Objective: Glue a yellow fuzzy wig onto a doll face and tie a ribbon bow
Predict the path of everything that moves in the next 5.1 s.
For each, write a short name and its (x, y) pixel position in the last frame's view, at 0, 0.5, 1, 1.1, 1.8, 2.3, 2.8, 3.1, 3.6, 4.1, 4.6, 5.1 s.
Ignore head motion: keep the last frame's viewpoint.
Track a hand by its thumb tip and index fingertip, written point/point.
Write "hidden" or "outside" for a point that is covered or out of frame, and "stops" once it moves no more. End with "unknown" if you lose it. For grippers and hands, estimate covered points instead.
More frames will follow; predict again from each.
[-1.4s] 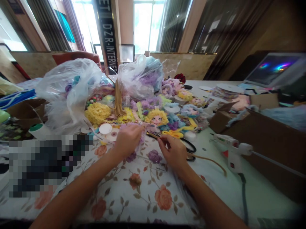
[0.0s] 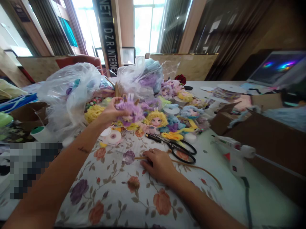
purple-haired plush doll: (128, 113) (139, 107) stops
tan pipe cleaner: (185, 163) (185, 163) (185, 163) (185, 163) (185, 163) (218, 172) (187, 162) (181, 158) (182, 167) (179, 156) (173, 159) (167, 159)
thin pale stick: (120, 153) (120, 153) (120, 153) (120, 153) (135, 146) (137, 150) (130, 149) (123, 142) (133, 145) (131, 148) (130, 144) (127, 142)
white hot glue gun: (237, 152) (237, 152) (237, 152) (237, 152) (237, 152) (237, 152) (237, 152) (237, 152) (237, 152) (237, 152) (235, 152) (250, 149)
left hand: (131, 114)/(125, 102) (142, 104)/(135, 97) (135, 103)/(131, 99) (132, 102)/(128, 97) (132, 146)/(131, 146) (136, 150)/(133, 150) (131, 148)/(128, 145) (124, 142)/(121, 141) (135, 145)/(135, 140) (135, 149)/(134, 145) (138, 148)/(136, 148) (133, 144)/(132, 141)
right hand: (143, 161)/(143, 157) (144, 162)/(144, 158) (142, 166)/(144, 159) (142, 169)/(145, 160) (145, 154)/(147, 155) (174, 152)/(170, 151) (147, 144)/(147, 143) (145, 141)/(145, 141) (143, 147)/(144, 148) (147, 139)/(143, 130) (234, 161)/(238, 165) (226, 153)/(223, 154)

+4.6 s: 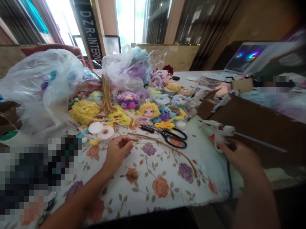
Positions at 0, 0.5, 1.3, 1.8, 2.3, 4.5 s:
tan pipe cleaner: (170, 146) (165, 146) (166, 145) (163, 146) (162, 146) (167, 145)
thin pale stick: (125, 137) (123, 136) (121, 132) (122, 134) (124, 137) (122, 135)
white hot glue gun: (219, 132) (235, 127) (161, 148) (157, 155) (155, 155) (218, 131)
left hand: (134, 141)/(131, 140) (129, 137)/(127, 135) (123, 133)/(122, 130) (122, 134)/(121, 138) (124, 136)/(123, 140) (124, 135)/(123, 131)
right hand: (219, 141)/(222, 144) (214, 135)/(212, 136) (149, 154)/(146, 153) (146, 159)/(146, 173) (144, 159)/(150, 174) (210, 141)/(222, 152)

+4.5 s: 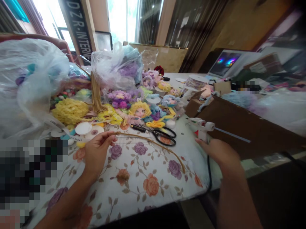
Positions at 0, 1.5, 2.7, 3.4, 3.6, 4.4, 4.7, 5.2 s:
tan pipe cleaner: (156, 143) (166, 151) (169, 152) (169, 152) (168, 152) (135, 114) (136, 120) (126, 107)
thin pale stick: (112, 135) (124, 143) (128, 146) hidden hidden (123, 142) (124, 143) (124, 146)
left hand: (114, 135)/(113, 131) (123, 141)/(124, 143) (126, 147)/(127, 144) (123, 149)/(125, 151) (123, 148)/(124, 149) (125, 143)/(122, 145) (124, 143)/(122, 146) (124, 145)/(121, 150)
right hand: (196, 138)/(205, 147) (130, 142)/(131, 143) (131, 145)/(130, 148) (129, 147)/(131, 152) (129, 144)/(130, 150) (123, 140)/(126, 140) (124, 141)/(128, 143) (126, 143)/(128, 148)

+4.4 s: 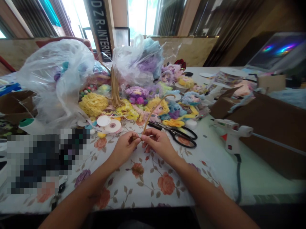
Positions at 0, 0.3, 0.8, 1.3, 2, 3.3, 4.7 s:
tan pipe cleaner: (153, 111) (154, 117) (144, 103) (151, 111) (155, 109) (191, 168) (178, 166)
left hand: (141, 139)/(139, 141) (141, 139)/(138, 141) (141, 141)/(137, 145) (140, 141)/(141, 143) (142, 141)/(141, 141) (135, 133)/(137, 135) (136, 132)/(135, 134)
right hand: (141, 136)/(143, 136) (141, 137)/(145, 140) (143, 139)/(145, 145) (143, 138)/(145, 143) (142, 138)/(145, 141) (144, 138)/(140, 138) (142, 138)/(139, 139)

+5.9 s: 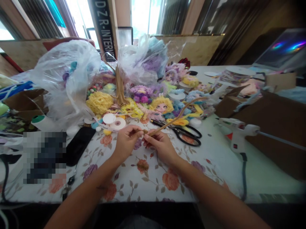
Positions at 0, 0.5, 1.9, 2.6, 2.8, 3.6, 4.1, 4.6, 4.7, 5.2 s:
tan pipe cleaner: (178, 116) (200, 135) (179, 107) (190, 110) (191, 111) (178, 117) (187, 124) (172, 142) (175, 145) (179, 123)
left hand: (143, 132)/(142, 132) (143, 136)/(148, 140) (117, 128)/(101, 123) (153, 132)/(154, 132) (151, 132)/(152, 132) (149, 129)/(149, 129) (153, 135)/(155, 137) (147, 130)/(151, 131) (147, 131)/(151, 135) (161, 138)/(150, 130)
right hand: (145, 135)/(146, 136) (149, 134)/(147, 136) (153, 129)/(153, 132) (155, 128)/(155, 131) (155, 129)/(155, 131) (151, 132)/(152, 133) (156, 129)/(157, 131) (151, 135)/(149, 136) (153, 134)/(149, 136) (157, 127)/(157, 129)

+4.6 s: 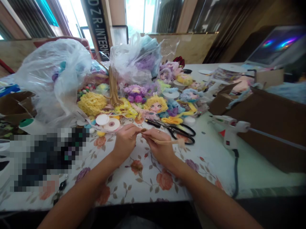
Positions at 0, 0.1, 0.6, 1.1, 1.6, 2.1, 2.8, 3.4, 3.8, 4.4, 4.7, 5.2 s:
tan pipe cleaner: (165, 142) (168, 144) (171, 122) (174, 123) (174, 124) (173, 123) (174, 126) (173, 126) (173, 127) (170, 132) stops
left hand: (140, 130)/(144, 131) (140, 132)/(145, 135) (153, 138)/(143, 130) (149, 134)/(149, 132) (147, 132)/(148, 132) (149, 134)/(151, 141) (148, 133)/(152, 140) (151, 135)/(150, 138) (151, 134)/(152, 136) (148, 132)/(151, 138) (151, 135)/(148, 134) (147, 131)/(152, 139)
right hand: (144, 135)/(142, 137) (146, 134)/(142, 136) (149, 127)/(150, 128) (149, 127)/(151, 127) (149, 128)/(150, 129) (150, 130)/(152, 133) (153, 131)/(153, 135) (152, 128)/(153, 129) (151, 129)/(153, 129) (149, 129)/(148, 132) (149, 129)/(150, 128) (150, 130)/(151, 130)

